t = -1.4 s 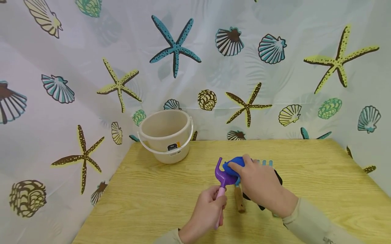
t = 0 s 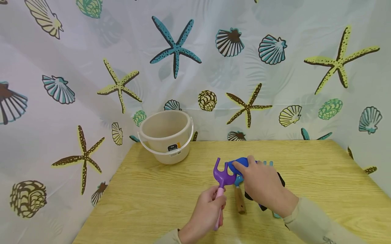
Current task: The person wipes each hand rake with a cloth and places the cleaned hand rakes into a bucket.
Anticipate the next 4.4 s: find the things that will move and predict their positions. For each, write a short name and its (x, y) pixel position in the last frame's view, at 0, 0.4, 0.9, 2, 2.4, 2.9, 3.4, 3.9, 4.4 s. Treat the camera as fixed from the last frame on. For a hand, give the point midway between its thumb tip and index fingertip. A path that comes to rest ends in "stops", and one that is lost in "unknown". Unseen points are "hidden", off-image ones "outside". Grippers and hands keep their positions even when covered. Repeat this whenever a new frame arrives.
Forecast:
blue and black cloth: (240, 167) (238, 171) (238, 173) (237, 172) (238, 168) (244, 171) (230, 177) (237, 176) (234, 169)
right hand: (237, 170) (235, 172) (235, 174) (233, 174) (235, 169) (235, 164) (227, 181) (231, 178) (231, 175)

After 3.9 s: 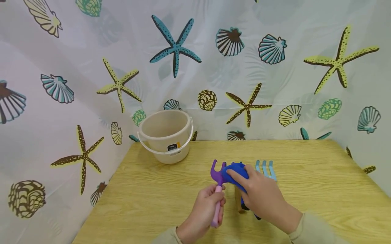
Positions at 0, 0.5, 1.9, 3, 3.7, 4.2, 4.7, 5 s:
purple hand rake with pink handle: (219, 186) (225, 189) (225, 189) (226, 192) (230, 195) (224, 190) (223, 188) (220, 186)
blue and black cloth: (237, 176) (234, 169) (227, 168) (228, 162) (250, 173) (229, 175) (235, 165) (234, 175)
left hand: (225, 187) (230, 190) (230, 194) (230, 194) (232, 195) (230, 191) (228, 189) (226, 188)
right hand: (231, 178) (231, 175) (227, 172) (225, 163) (234, 160) (229, 177) (231, 173) (233, 177)

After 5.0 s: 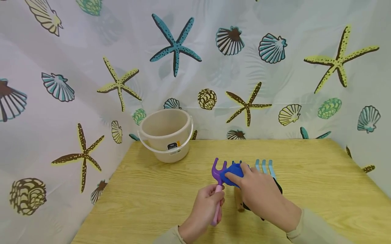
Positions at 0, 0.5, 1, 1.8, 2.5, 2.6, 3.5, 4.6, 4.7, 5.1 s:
purple hand rake with pink handle: (219, 185) (220, 184) (217, 182) (218, 182) (216, 185) (217, 186) (228, 189) (221, 186) (222, 185) (222, 182)
blue and black cloth: (234, 174) (237, 171) (233, 173) (237, 170) (227, 177) (227, 176) (227, 159) (237, 164) (238, 164) (241, 163)
left hand: (225, 186) (226, 185) (223, 183) (224, 183) (224, 187) (225, 188) (232, 193) (224, 186) (224, 186) (225, 182)
right hand: (232, 176) (235, 174) (230, 172) (230, 164) (225, 179) (225, 179) (223, 167) (235, 166) (235, 166) (238, 164)

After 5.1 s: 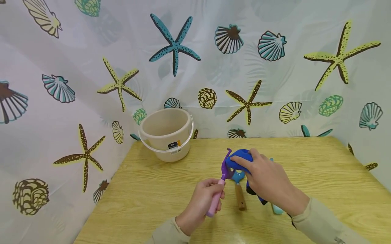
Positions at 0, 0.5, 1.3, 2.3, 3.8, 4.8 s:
purple hand rake with pink handle: (222, 181) (220, 179) (225, 184) (220, 182) (219, 181) (205, 171)
blue and black cloth: (241, 162) (242, 158) (231, 165) (229, 168) (227, 167) (246, 152)
left hand: (225, 181) (221, 178) (227, 185) (223, 183) (222, 181) (207, 173)
right hand: (238, 163) (238, 158) (227, 170) (227, 173) (224, 171) (241, 156)

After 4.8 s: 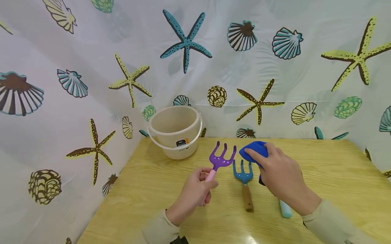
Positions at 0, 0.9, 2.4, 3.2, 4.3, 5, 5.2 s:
purple hand rake with pink handle: (214, 171) (172, 116) (163, 129) stops
blue and black cloth: (257, 153) (264, 178) (279, 184) (273, 179) (257, 170) (252, 173) (257, 168)
blue hand rake with wooden handle: (246, 185) (246, 185) (246, 185) (251, 182) (233, 183) (231, 188) (231, 189)
left hand: (215, 172) (169, 117) (210, 144) (244, 191) (234, 185) (234, 190) (235, 190)
right hand: (251, 157) (258, 182) (271, 187) (265, 179) (250, 171) (249, 176) (251, 172)

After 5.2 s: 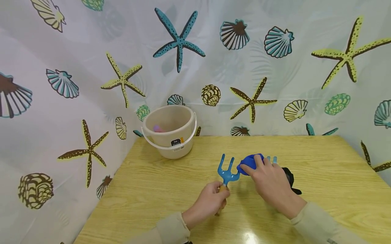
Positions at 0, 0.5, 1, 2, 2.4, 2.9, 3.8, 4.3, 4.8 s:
blue and black cloth: (251, 165) (238, 176) (236, 172) (237, 174) (237, 162) (231, 170) (236, 170) (248, 163) (240, 174)
blue hand rake with wooden handle: (224, 185) (226, 186) (228, 189) (226, 186) (232, 192) (229, 191) (229, 191) (230, 196) (229, 190)
left hand: (230, 188) (230, 189) (233, 192) (232, 190) (236, 197) (233, 195) (234, 193) (235, 198) (235, 193)
right hand: (245, 169) (235, 179) (233, 174) (232, 179) (231, 168) (225, 174) (233, 173) (242, 169) (237, 177)

